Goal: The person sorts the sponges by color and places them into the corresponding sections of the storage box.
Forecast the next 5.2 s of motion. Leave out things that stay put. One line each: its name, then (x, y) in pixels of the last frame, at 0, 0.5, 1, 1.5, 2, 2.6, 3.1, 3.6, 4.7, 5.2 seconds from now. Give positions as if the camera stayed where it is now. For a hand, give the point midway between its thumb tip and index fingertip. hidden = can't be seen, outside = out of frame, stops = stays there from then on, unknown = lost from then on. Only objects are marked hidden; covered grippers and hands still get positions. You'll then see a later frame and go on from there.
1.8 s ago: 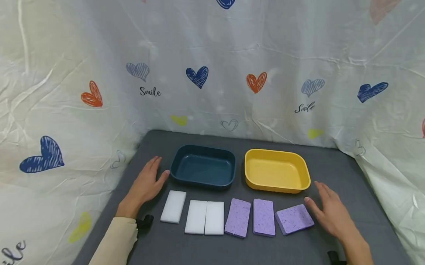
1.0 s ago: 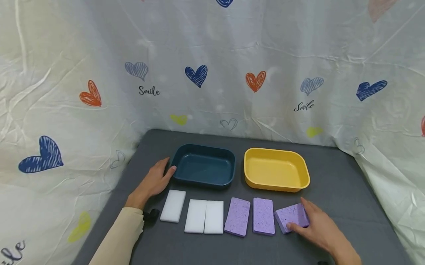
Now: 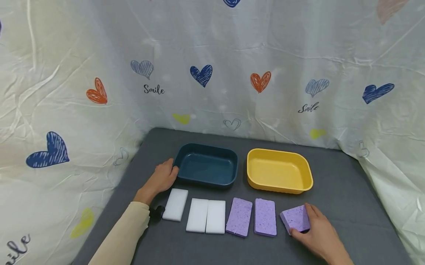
purple sponge: (297, 219) (310, 206) (303, 191) (285, 180) (263, 164) (235, 157) (222, 161) (218, 166) stops
right hand: (283, 213) (296, 200) (287, 187) (270, 174) (249, 161) (221, 155) (209, 159) (205, 164) (205, 166) (210, 164)

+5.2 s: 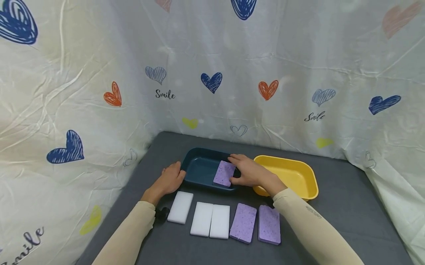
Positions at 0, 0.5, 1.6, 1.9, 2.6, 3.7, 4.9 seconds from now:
purple sponge: (243, 223) (243, 223) (243, 223) (243, 223) (243, 222) (243, 211) (231, 180)
right hand: (216, 168) (219, 172) (226, 192) (228, 200) (227, 221) (227, 211) (217, 179)

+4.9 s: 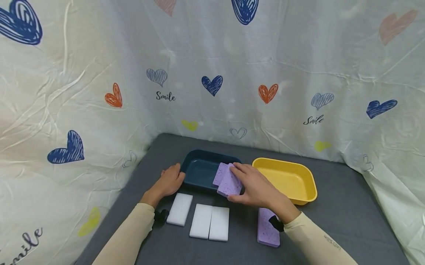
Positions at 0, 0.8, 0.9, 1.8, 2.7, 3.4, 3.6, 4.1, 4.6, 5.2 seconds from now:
purple sponge: (230, 182) (224, 174) (223, 173) (213, 169) (205, 168) (203, 171) stops
right hand: (216, 180) (210, 173) (209, 173) (200, 167) (192, 168) (190, 171) (190, 172) (191, 170) (196, 170) (201, 172)

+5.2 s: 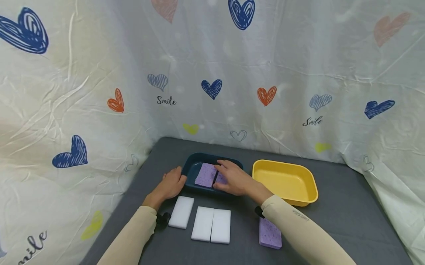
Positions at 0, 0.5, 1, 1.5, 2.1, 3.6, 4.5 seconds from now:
purple sponge: (270, 231) (270, 231) (270, 231) (270, 231) (270, 231) (269, 229) (264, 222)
right hand: (202, 174) (213, 176) (222, 185) (228, 194) (234, 205) (245, 222) (240, 215)

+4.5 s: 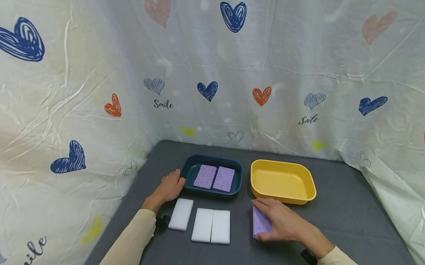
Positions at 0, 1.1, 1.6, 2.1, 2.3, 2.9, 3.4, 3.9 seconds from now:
purple sponge: (262, 220) (246, 191) (237, 181) (227, 175) (224, 175) (215, 173) (213, 174) (212, 176)
right hand: (239, 215) (225, 188) (217, 178) (208, 171) (206, 171) (198, 170) (197, 171) (196, 174)

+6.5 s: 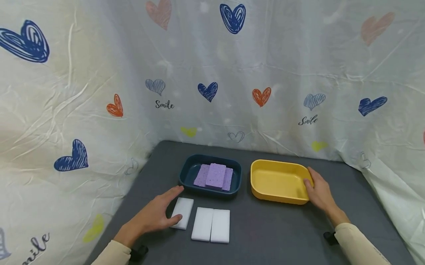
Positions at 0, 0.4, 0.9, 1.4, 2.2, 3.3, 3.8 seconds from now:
white sponge: (182, 213) (182, 213) (183, 214) (181, 213) (203, 206) (251, 177) (265, 177)
left hand: (172, 199) (171, 205) (173, 209) (172, 208) (192, 201) (239, 174) (252, 174)

